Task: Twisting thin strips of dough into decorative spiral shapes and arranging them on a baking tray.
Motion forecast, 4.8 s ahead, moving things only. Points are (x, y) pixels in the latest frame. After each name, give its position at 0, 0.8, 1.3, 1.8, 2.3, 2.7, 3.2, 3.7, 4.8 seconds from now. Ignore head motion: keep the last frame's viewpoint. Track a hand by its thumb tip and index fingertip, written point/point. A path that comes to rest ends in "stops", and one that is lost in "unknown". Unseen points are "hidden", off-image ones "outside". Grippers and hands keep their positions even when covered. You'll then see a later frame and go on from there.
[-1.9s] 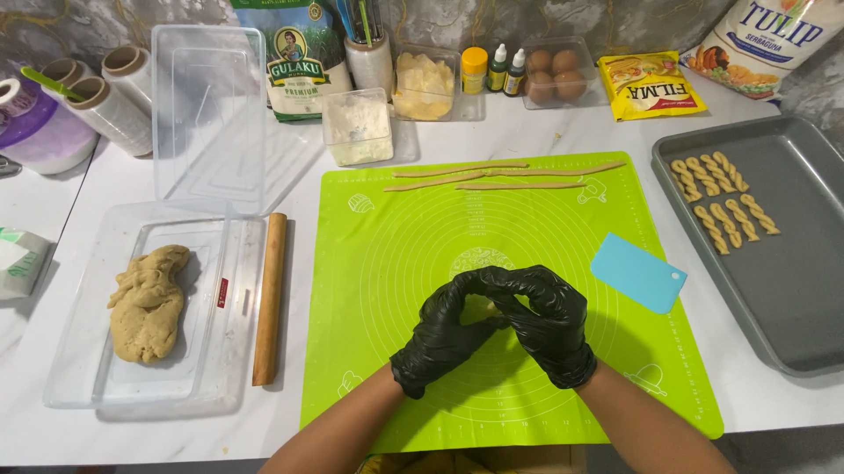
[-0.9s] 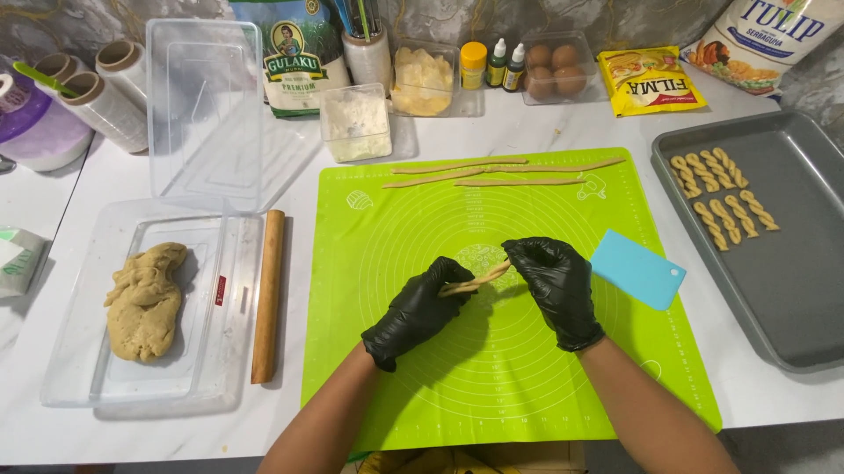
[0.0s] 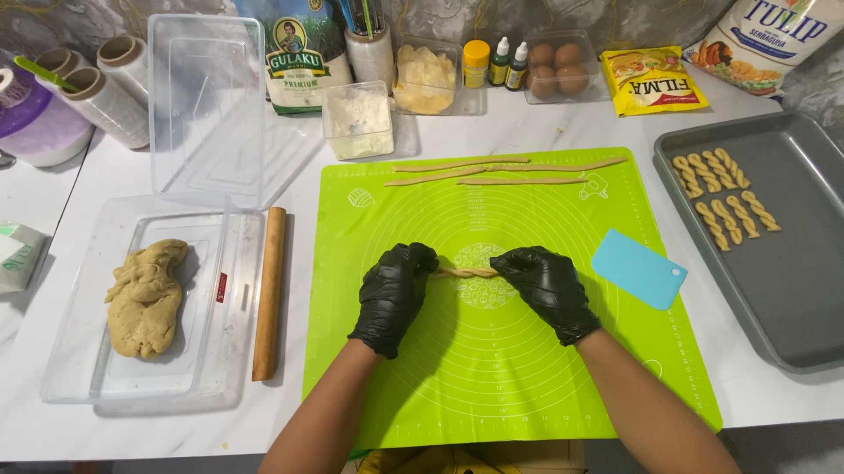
twisted dough strip: (466, 273) (460, 276) (459, 276) (461, 274) (459, 274) (468, 276) (487, 274) (489, 272) (443, 275)
blue plastic dough scraper: (638, 270) (638, 270) (638, 270) (638, 270) (638, 270) (638, 270) (638, 270) (629, 268) (473, 276)
left hand: (428, 269)/(434, 263) (433, 259)/(434, 249) (431, 274)/(435, 263) (428, 273)/(434, 259) (428, 266)/(438, 261) (450, 275)/(459, 264) (459, 291)/(480, 267) (462, 290)/(482, 263) (426, 277)/(437, 259)
right hand: (494, 266)/(497, 259) (492, 277)/(485, 266) (492, 284)/(485, 278) (497, 283)/(488, 274) (491, 282)/(483, 276) (492, 278)/(482, 273) (495, 287)/(502, 250) (599, 273)/(639, 239) (469, 283)/(470, 245)

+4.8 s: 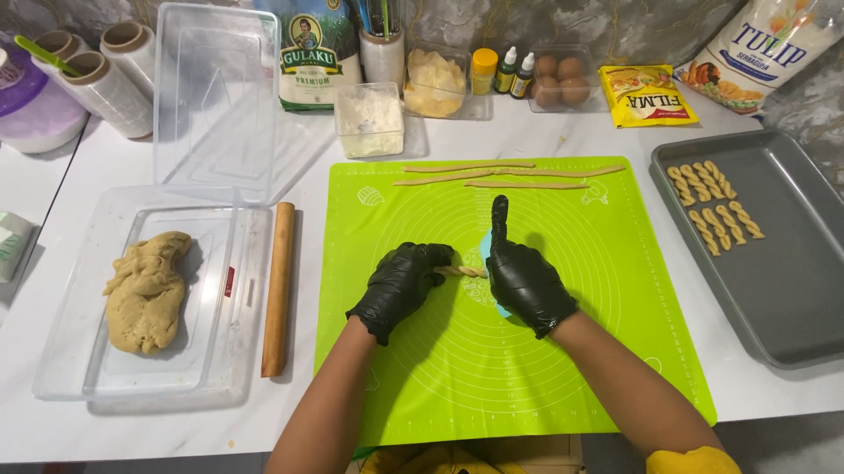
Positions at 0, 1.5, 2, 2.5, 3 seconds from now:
blue plastic dough scraper: (493, 271) (576, 253) (584, 255) stops
left hand: (442, 273)/(453, 255) (444, 276)/(445, 259) (448, 270)/(451, 256) (443, 258)/(446, 246) (456, 255)/(453, 264)
right hand: (487, 279)/(487, 242) (572, 237)/(604, 191) (453, 278)/(442, 251) (457, 272)/(451, 252) (468, 291)/(460, 278)

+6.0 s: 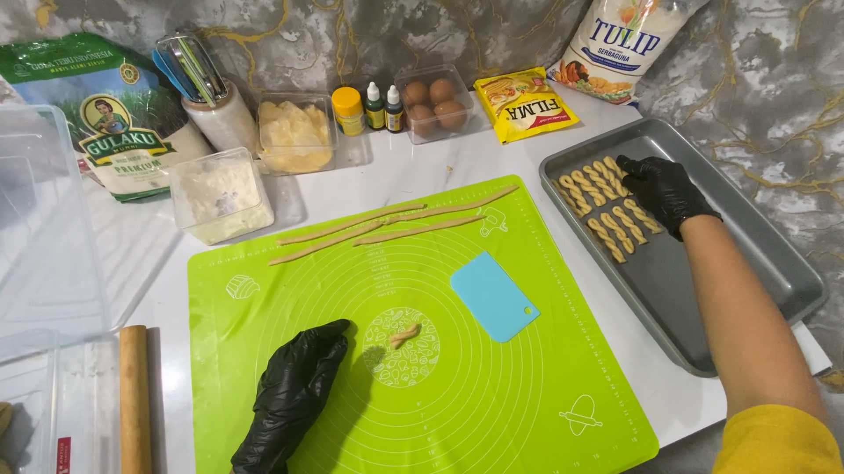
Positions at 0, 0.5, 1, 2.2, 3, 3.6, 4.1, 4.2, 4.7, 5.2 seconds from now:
right hand: (625, 174)/(621, 162) (624, 182)/(623, 163) (629, 168)/(631, 164) (619, 178)/(628, 179) (632, 190)/(628, 173) (629, 191)/(625, 169) (463, 312)/(455, 284) (466, 318)/(459, 293) (489, 315)/(475, 287) (485, 313)/(472, 284)

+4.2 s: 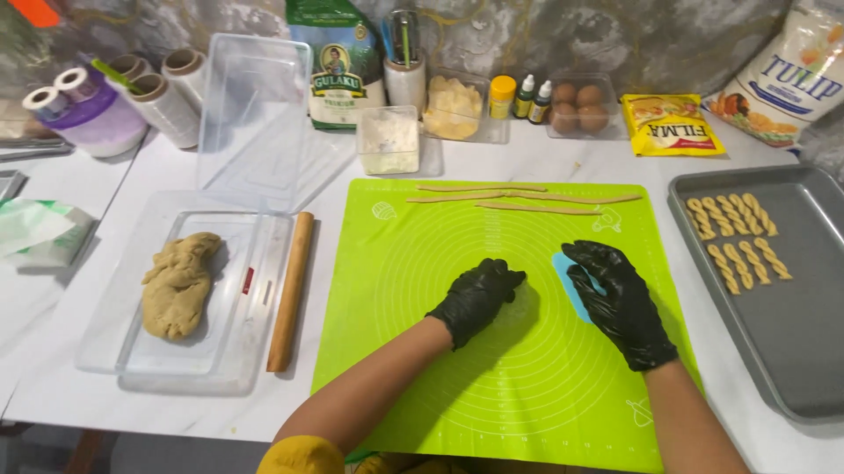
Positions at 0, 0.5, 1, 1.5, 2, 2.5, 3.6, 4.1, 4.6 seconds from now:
blue plastic dough scraper: (579, 286) (579, 286) (579, 286) (579, 286) (582, 277) (579, 270) (609, 252) stops
thin dough strip: (538, 209) (538, 209) (538, 209) (538, 209) (538, 209) (538, 209) (538, 209) (538, 209) (557, 208)
left hand: (516, 279)/(522, 281) (342, 250)/(347, 240) (179, 257)/(155, 222) (203, 259)/(183, 241) (197, 262)/(190, 250) (201, 260)/(186, 246) (477, 216)/(469, 202) (490, 208)/(488, 205) (519, 191)/(518, 191)
right hand: (566, 273)/(566, 250) (586, 278)/(582, 250) (581, 280)/(577, 252) (575, 278)/(567, 251) (560, 281)/(562, 250) (565, 277)/(563, 248) (626, 270)/(628, 237) (616, 262)/(625, 241) (618, 260)/(625, 240)

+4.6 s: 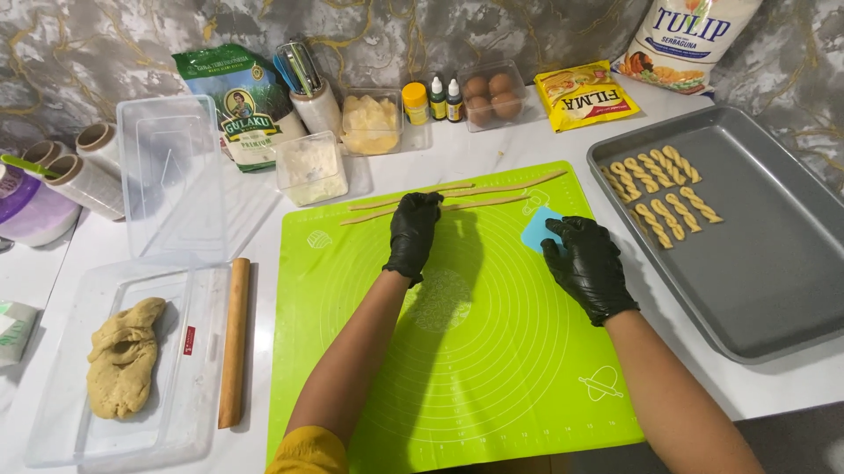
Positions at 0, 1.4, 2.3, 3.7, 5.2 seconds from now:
blue plastic dough scraper: (546, 233) (563, 241) stops
thin dough strip: (480, 204) (430, 310) (421, 312) (437, 313) (426, 313)
left hand: (436, 197)/(436, 197) (335, 315)/(320, 307) (445, 309)/(439, 290) (463, 324)/(456, 304) (452, 315)/(454, 306)
right hand: (542, 244)/(546, 223) (478, 294)/(474, 281) (454, 306)/(449, 298) (471, 303)/(472, 297) (449, 308)/(446, 297)

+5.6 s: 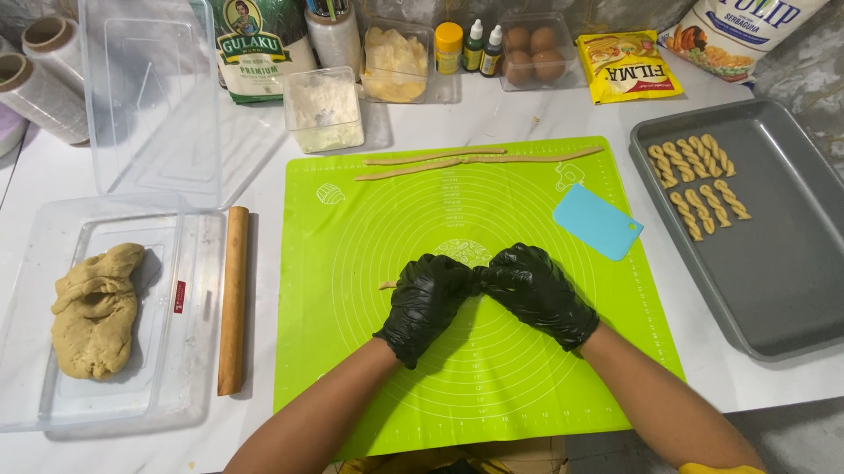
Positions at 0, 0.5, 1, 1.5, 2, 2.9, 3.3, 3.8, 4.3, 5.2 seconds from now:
thin dough strip: (444, 283) (451, 285) (448, 284) (451, 263) (455, 271) (452, 270) (451, 269) hidden hidden (461, 268)
left hand: (477, 290)/(470, 278) (430, 308)/(430, 256) (443, 298)/(447, 249) (458, 284)/(450, 230) (458, 308)/(454, 250) (462, 310)/(457, 245) (466, 318)/(448, 244) (468, 332)/(454, 252) (471, 339)/(457, 256) (472, 325)/(457, 249)
right hand: (476, 286)/(474, 276) (483, 297)/(472, 266) (451, 300)/(446, 256) (449, 282)/(451, 225) (452, 300)/(449, 237) (456, 298)/(453, 240) (448, 307)/(453, 239) (454, 318)/(450, 257) (450, 306)/(453, 243) (454, 291)/(461, 230)

